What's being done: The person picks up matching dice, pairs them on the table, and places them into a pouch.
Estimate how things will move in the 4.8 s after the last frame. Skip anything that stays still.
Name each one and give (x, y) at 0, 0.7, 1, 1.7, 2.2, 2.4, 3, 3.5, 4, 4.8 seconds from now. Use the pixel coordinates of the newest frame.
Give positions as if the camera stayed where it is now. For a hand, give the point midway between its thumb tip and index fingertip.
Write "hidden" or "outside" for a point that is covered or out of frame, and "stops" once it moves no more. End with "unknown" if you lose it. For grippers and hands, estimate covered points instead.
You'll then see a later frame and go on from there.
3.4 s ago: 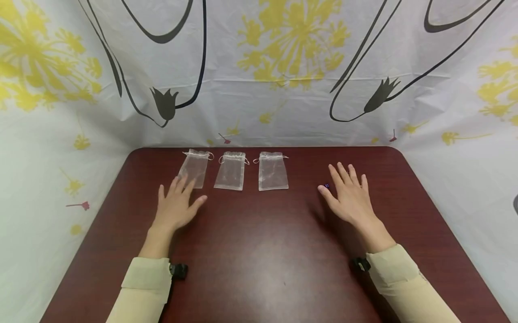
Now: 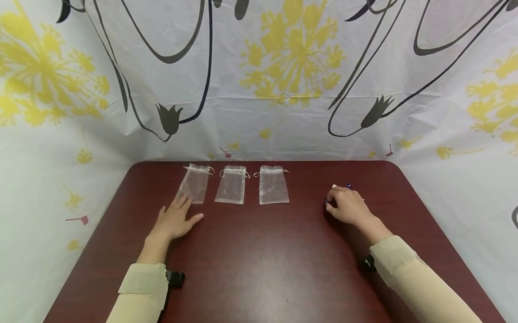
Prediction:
blue die: (327, 203) (312, 205) (299, 211) (263, 226) (254, 230) (252, 239) stops
right hand: (333, 202) (318, 205) (305, 211) (270, 227) (261, 231) (261, 239) (260, 235) (286, 210) (296, 197) (324, 189)

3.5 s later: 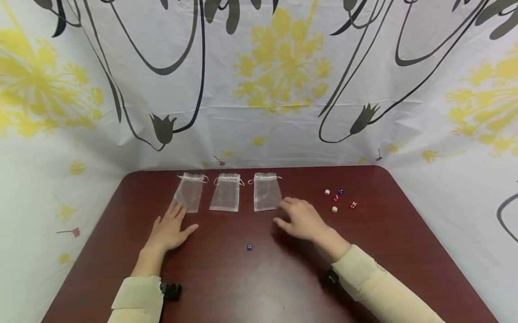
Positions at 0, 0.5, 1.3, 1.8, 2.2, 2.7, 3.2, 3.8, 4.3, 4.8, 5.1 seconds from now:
blue die: (340, 191) (340, 191) hidden hidden hidden (342, 193) (344, 190) (339, 183) (317, 195) (300, 216) (297, 220)
right hand: (280, 214) (289, 202) (316, 194) (334, 184) (343, 185) (345, 193) (347, 191) (343, 184) (322, 197) (304, 218) (300, 222)

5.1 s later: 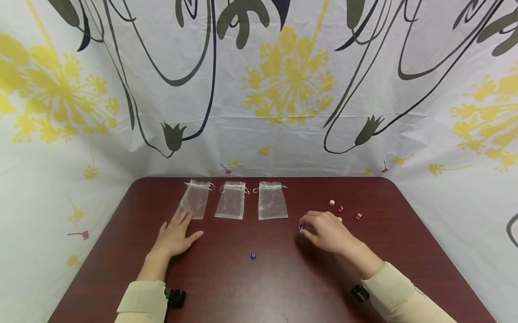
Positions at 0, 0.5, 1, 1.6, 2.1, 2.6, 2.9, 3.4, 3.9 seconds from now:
blue die: (301, 228) (276, 245) (270, 252) stops
right hand: (304, 230) (280, 246) (273, 253) (274, 253) (270, 246) (269, 236) (272, 229) (284, 218) (286, 213)

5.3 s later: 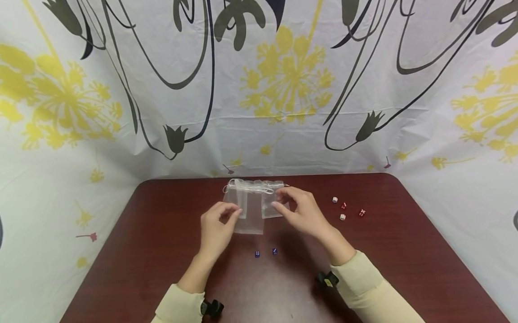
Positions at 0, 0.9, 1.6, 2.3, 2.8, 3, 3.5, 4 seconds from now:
sheer white drawstring pouch: (249, 208) (259, 211) (255, 216) (253, 215) (248, 212) (245, 211) (241, 210) (239, 210)
left hand: (244, 209) (244, 201) (249, 202) (252, 206) (243, 209) (240, 208) (235, 208) (234, 209)
right hand: (278, 200) (276, 201) (276, 207) (271, 209) (268, 213) (268, 215) (260, 237) (258, 247)

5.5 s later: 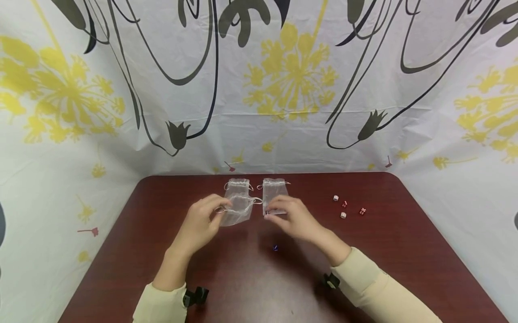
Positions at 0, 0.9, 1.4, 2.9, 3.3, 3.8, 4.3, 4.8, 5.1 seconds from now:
blue die: (267, 213) (255, 200) (244, 231) (244, 232) stops
blue die: (275, 248) (275, 248) (275, 248) (275, 248) (275, 248) (275, 247) (275, 247) (276, 237) (282, 219)
sheer white drawstring pouch: (237, 211) (247, 217) (245, 220) stops
left hand: (232, 208) (247, 212) (243, 213) (241, 215) stops
right hand: (269, 215) (257, 203) (265, 200) (279, 228) (276, 237) (274, 245) (277, 250) (279, 239) (284, 221)

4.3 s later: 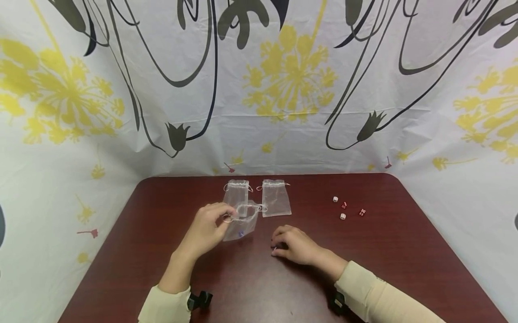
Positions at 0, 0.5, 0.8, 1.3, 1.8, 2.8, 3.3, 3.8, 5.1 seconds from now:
blue die: (241, 234) (240, 234) (241, 235) (243, 235) (250, 235) (258, 236) (254, 235) (284, 233) (262, 244)
blue die: (274, 249) (275, 238) (281, 220) (290, 203) (276, 200) (262, 236) (259, 234) (290, 228) (269, 242)
sheer white drawstring pouch: (241, 223) (240, 223) (241, 223) (244, 224) (251, 223) (255, 223) (252, 222) (271, 223) (260, 226)
left hand: (238, 217) (237, 216) (238, 217) (241, 216) (250, 217) (253, 216) (248, 212) (243, 207) (235, 216)
right hand: (276, 251) (278, 240) (283, 222) (290, 206) (277, 204) (274, 215) (278, 214) (283, 206) (296, 211)

